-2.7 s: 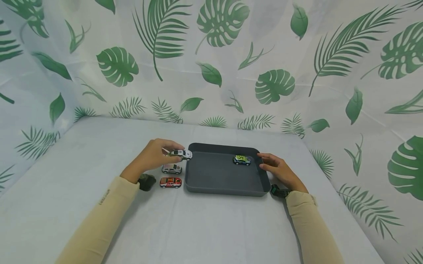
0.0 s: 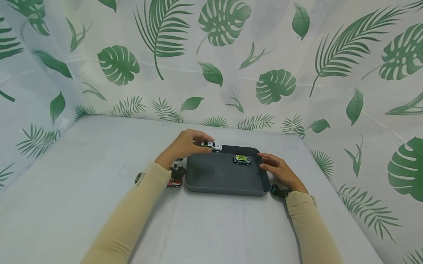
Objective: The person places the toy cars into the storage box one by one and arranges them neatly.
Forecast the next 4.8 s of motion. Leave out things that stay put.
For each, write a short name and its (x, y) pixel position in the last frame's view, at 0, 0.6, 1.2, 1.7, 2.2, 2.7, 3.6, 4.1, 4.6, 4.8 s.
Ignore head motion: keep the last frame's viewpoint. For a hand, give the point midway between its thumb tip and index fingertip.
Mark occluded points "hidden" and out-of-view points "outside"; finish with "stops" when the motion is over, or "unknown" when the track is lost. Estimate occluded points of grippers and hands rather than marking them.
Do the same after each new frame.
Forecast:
white and dark green toy car: (211, 146) (219, 147) (225, 149) (229, 152) (235, 155) (240, 159) (244, 165) (246, 168) stops
left hand: (219, 146) (226, 147) (232, 149) (237, 152) (242, 155) (246, 160) (251, 164) (253, 167) stops

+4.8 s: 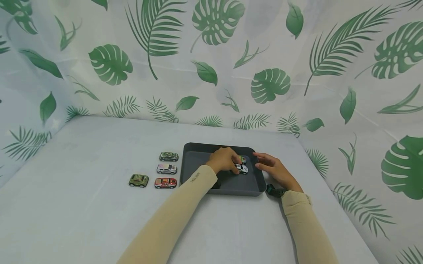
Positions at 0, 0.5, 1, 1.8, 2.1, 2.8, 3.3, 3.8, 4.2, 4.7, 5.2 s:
left hand: (247, 168) (245, 164) (243, 162) (241, 161) (240, 159) (235, 156) (229, 153) (223, 153) (217, 156) (209, 160) (204, 162)

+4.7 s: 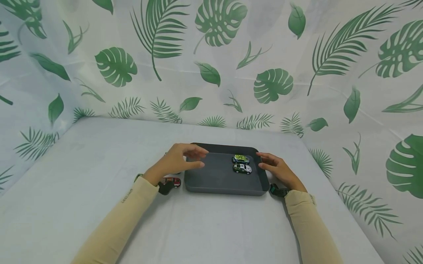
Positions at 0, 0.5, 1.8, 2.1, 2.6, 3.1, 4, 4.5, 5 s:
left hand: (213, 160) (207, 162) (187, 164) (181, 164) (173, 163) (168, 166) (158, 176) (154, 180) (155, 181)

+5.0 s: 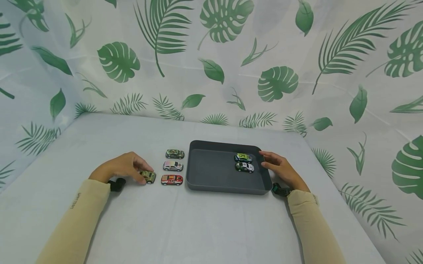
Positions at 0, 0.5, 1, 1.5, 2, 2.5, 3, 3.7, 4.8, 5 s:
olive camouflage toy jeep: (147, 177) (148, 175) (150, 169) (153, 164) (158, 160) (164, 160) (169, 160) (174, 159) (192, 160) (196, 161)
left hand: (157, 178) (157, 176) (159, 170) (163, 164) (168, 162) (174, 161) (180, 162) (185, 160) (204, 161) (207, 162)

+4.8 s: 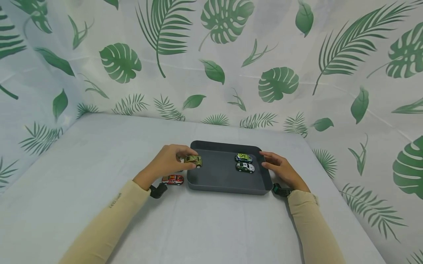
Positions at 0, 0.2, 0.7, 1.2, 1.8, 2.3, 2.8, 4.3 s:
olive camouflage toy jeep: (192, 160) (196, 161) (204, 163) (212, 168) (221, 172) (227, 171) (233, 173) (246, 174)
left hand: (204, 161) (207, 162) (214, 164) (222, 169) (232, 172) (238, 172) (245, 173) (257, 174)

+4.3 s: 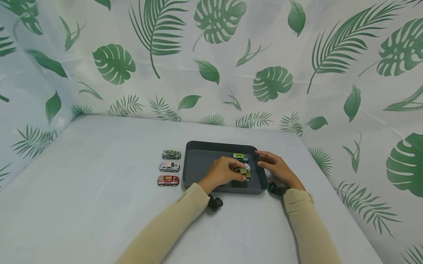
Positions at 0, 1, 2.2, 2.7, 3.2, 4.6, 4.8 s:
left hand: (253, 173) (253, 177) (250, 177) (246, 173) (246, 171) (242, 167) (238, 164)

